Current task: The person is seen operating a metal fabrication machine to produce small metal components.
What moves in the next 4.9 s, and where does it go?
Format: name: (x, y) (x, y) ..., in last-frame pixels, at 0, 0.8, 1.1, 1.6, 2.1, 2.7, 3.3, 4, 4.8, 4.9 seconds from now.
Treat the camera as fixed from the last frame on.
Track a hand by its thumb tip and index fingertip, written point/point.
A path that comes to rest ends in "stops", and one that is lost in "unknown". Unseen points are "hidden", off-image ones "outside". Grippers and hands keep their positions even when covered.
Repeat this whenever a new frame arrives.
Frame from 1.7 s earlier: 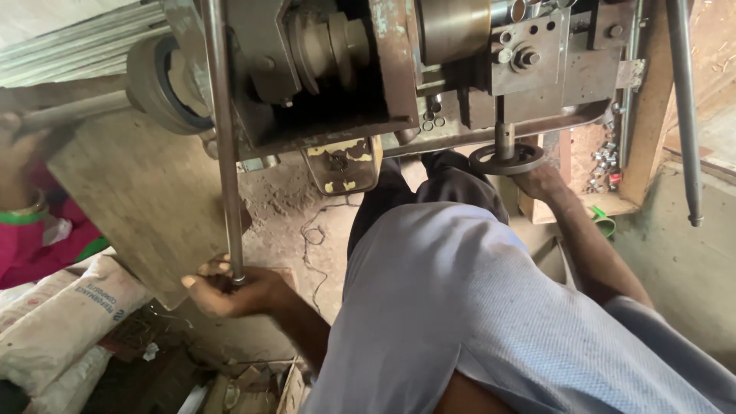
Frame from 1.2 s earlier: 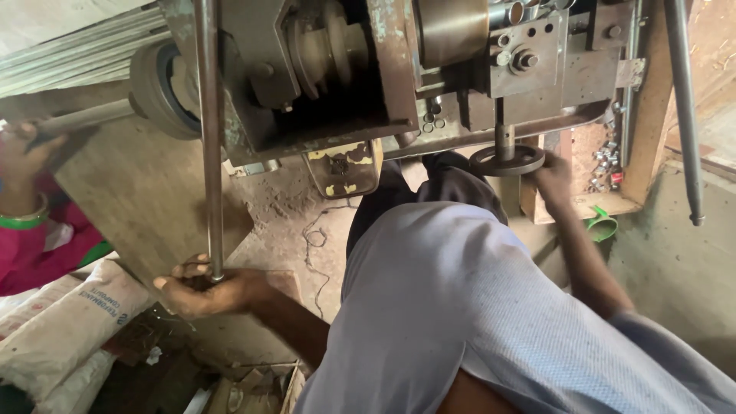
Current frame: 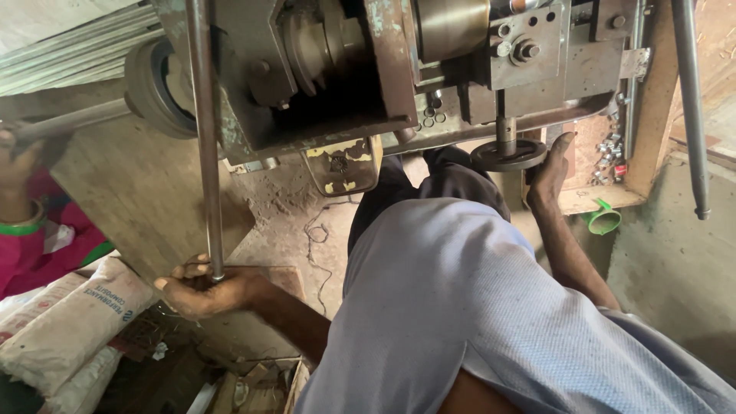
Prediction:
left hand: (193, 263)/(161, 281) (201, 265)/(181, 287) (190, 262)/(163, 286) (189, 265)/(156, 279) (192, 258)/(157, 284) (197, 261)/(164, 285) (201, 263)/(168, 286) (196, 259)/(159, 284) stops
right hand: (573, 137)/(534, 160) (484, 165)/(480, 169) (487, 158)/(488, 155) (479, 181)/(481, 171) (571, 137)/(530, 149) (564, 142)/(526, 167) (475, 178)/(473, 180) (522, 158)/(513, 147) (577, 139)/(529, 149) (576, 138)/(528, 151)

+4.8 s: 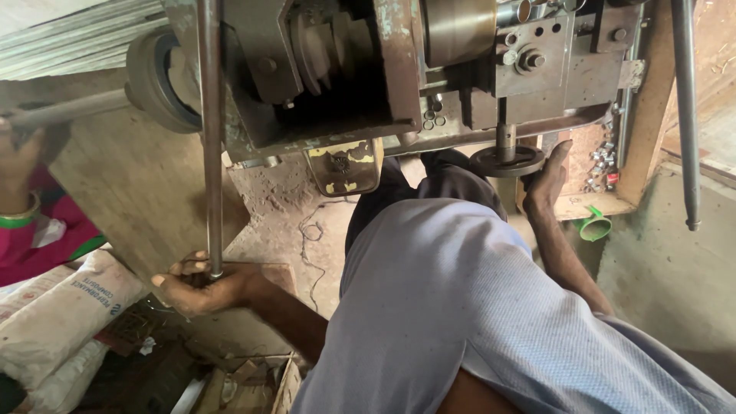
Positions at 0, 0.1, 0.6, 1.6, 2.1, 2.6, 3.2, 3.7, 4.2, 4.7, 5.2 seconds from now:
left hand: (192, 260)/(159, 280) (194, 257)/(157, 280) (195, 259)/(164, 276) (189, 258)/(156, 278) (194, 256)/(160, 280) (193, 264)/(162, 279) (197, 259)/(166, 279) (200, 264)/(185, 284) (190, 260)/(159, 278) (193, 264)/(162, 279) (196, 267)/(165, 280)
right hand: (573, 146)/(527, 155) (573, 146)/(525, 157) (494, 163)/(490, 165) (512, 159)/(510, 148) (568, 150)/(528, 151) (576, 144)/(531, 156) (519, 161)/(515, 153) (496, 163)/(492, 161) (479, 173)/(482, 166) (576, 148)/(535, 148) (578, 144)/(535, 147)

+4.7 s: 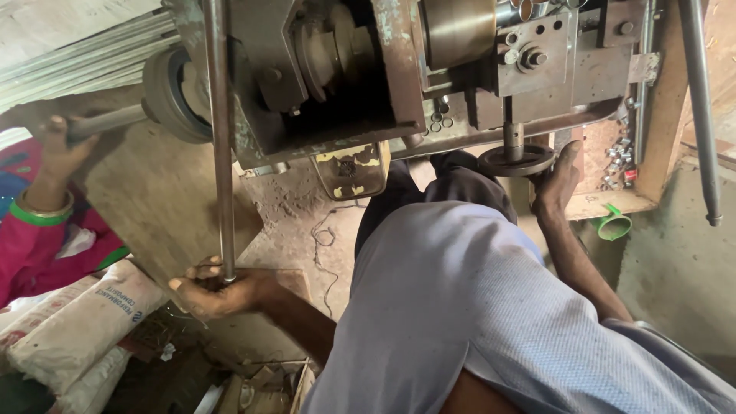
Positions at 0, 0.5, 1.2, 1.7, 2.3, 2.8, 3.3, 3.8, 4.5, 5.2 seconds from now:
long steel lever: (222, 138) (223, 138) (224, 141) (238, 139) (281, 176) (292, 187) (292, 179) (291, 178) (290, 173) (294, 172)
pile of shiny metal rings: (529, 8) (529, 8) (529, 8) (529, 8) (529, 8) (529, 8) (529, 8) (542, 1) outside outside
left hand: (203, 268)/(173, 282) (205, 271)/(176, 283) (213, 261)/(188, 282) (220, 274)/(228, 264) (322, 241)/(283, 220) (330, 250)/(290, 228) (324, 240)/(294, 217) (323, 236)/(293, 216) (325, 234)/(292, 218) (331, 235)/(295, 221)
right hand: (581, 146)/(540, 148) (583, 142)/(540, 146) (518, 189)/(507, 201) (480, 186)/(479, 178) (562, 126)/(608, 71) (555, 52)/outside outside outside outside outside

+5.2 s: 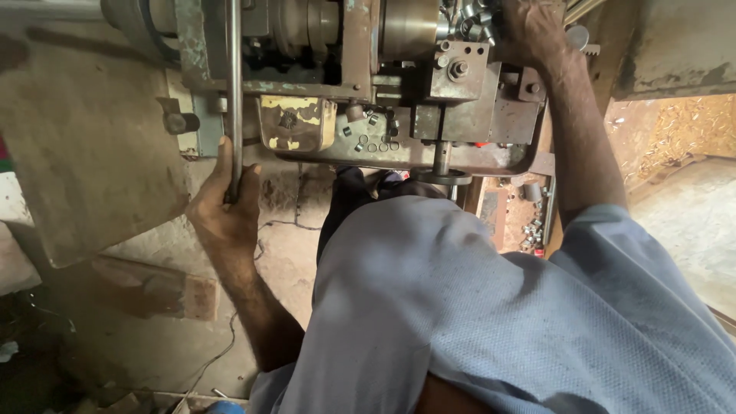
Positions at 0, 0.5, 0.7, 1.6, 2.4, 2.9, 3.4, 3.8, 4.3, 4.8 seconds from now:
long steel lever: (235, 90) (233, 93) (233, 91) (237, 91) (235, 84) (239, 78) (238, 72) (238, 76) (236, 75) (241, 81)
left hand: (254, 169)/(221, 137) (255, 169)/(217, 138) (252, 170)/(219, 140) (255, 171)/(221, 138) (254, 170)/(222, 139) (261, 170)/(226, 137) (262, 171)/(226, 142) (264, 178)/(226, 148) (262, 178)/(226, 148) (267, 179)/(233, 149)
right hand: (487, 50)/(504, 1) (458, 29)/outside (472, 38)/(481, 16) (464, 23)/(455, 8) outside unknown

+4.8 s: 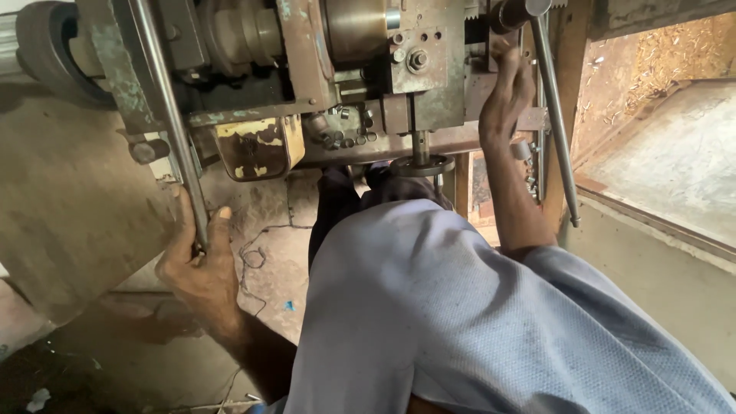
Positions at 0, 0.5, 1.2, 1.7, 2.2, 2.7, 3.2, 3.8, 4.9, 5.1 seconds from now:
long steel lever: (170, 117) (161, 108) (162, 106) (177, 134) (157, 135) (139, 125) (125, 111) (117, 104) (135, 97) (142, 118)
left hand: (225, 214)/(180, 192) (222, 217)/(175, 193) (224, 214)/(177, 193) (227, 203)/(176, 182) (199, 207)/(157, 184) (186, 209)/(139, 176) (173, 217)/(117, 172) (168, 225)/(101, 164) (187, 222)/(143, 175) (175, 233)/(150, 213)
right hand: (515, 61)/(498, 52) outside outside (487, 91)/(503, 72) (353, 136)/(342, 106) (342, 94)/(341, 57) (333, 64)/(330, 39) (338, 99)/(340, 70) (444, 208)/(449, 199) (426, 184)/(435, 166)

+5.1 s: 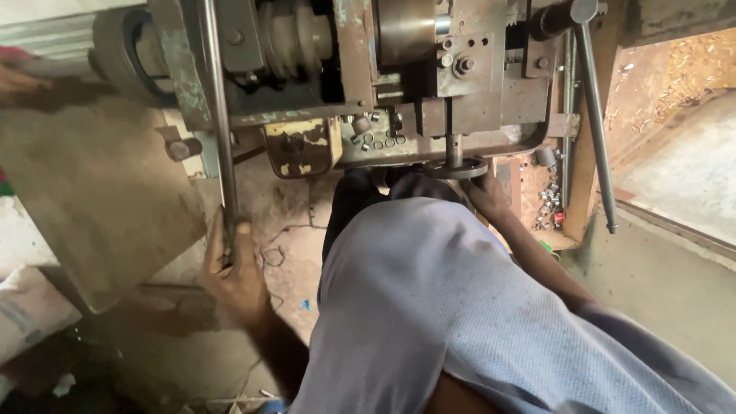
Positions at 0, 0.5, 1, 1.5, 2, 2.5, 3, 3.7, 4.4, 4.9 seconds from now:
long steel lever: (220, 117) (187, 134) (183, 106) (172, 99) (172, 102) stops
round metal handwheel: (455, 168) (451, 170) (456, 163) (457, 162) (452, 175) (450, 164) (448, 165) (445, 153) (449, 161) (449, 165)
left hand: (245, 227)/(220, 207) (120, 266)/(117, 238) (112, 260)/(108, 238) (77, 270)/(70, 246) (71, 263)/(65, 239) (80, 268)/(71, 241) (85, 273)/(70, 248) (109, 247)/(70, 250) (89, 265)/(71, 246) (101, 258)/(70, 249)
right hand: (461, 186)/(469, 169) (450, 185)/(449, 176) (432, 180)/(423, 165) (415, 182)/(422, 180) (454, 184)/(446, 185) (427, 192)/(424, 196) (454, 176)/(449, 174) (484, 155)/(459, 161) (508, 158)/(472, 170) (505, 157)/(470, 173)

